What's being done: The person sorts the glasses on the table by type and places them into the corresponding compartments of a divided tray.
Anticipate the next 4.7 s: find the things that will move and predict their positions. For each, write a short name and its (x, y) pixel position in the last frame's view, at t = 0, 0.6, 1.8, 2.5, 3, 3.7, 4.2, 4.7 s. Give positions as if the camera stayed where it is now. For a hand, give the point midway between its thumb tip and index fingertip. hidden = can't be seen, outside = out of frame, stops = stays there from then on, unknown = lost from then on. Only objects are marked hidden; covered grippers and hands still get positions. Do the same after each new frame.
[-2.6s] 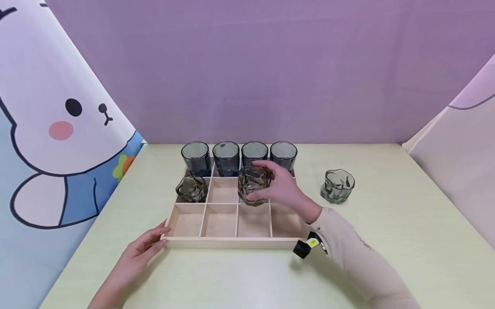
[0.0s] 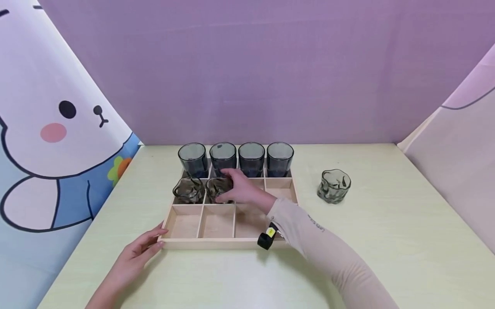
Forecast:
short wavy smoky glass: (334, 186) (334, 186) (334, 186) (334, 186) (334, 186) (334, 186) (330, 180) (319, 176)
right hand: (217, 184) (232, 179) (284, 178) (321, 171) (335, 175) (332, 179) (329, 173) (318, 170)

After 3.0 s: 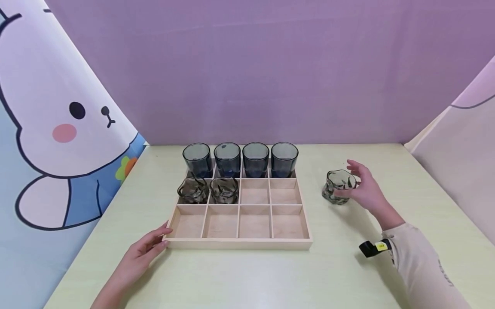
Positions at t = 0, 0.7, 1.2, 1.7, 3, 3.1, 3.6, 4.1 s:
short wavy smoky glass: (340, 186) (338, 186) (334, 181) (323, 177) (274, 184) (270, 184) (256, 186) (252, 189)
right hand: (340, 176) (337, 180) (334, 174) (322, 171) (271, 178) (268, 179) (253, 178) (250, 184)

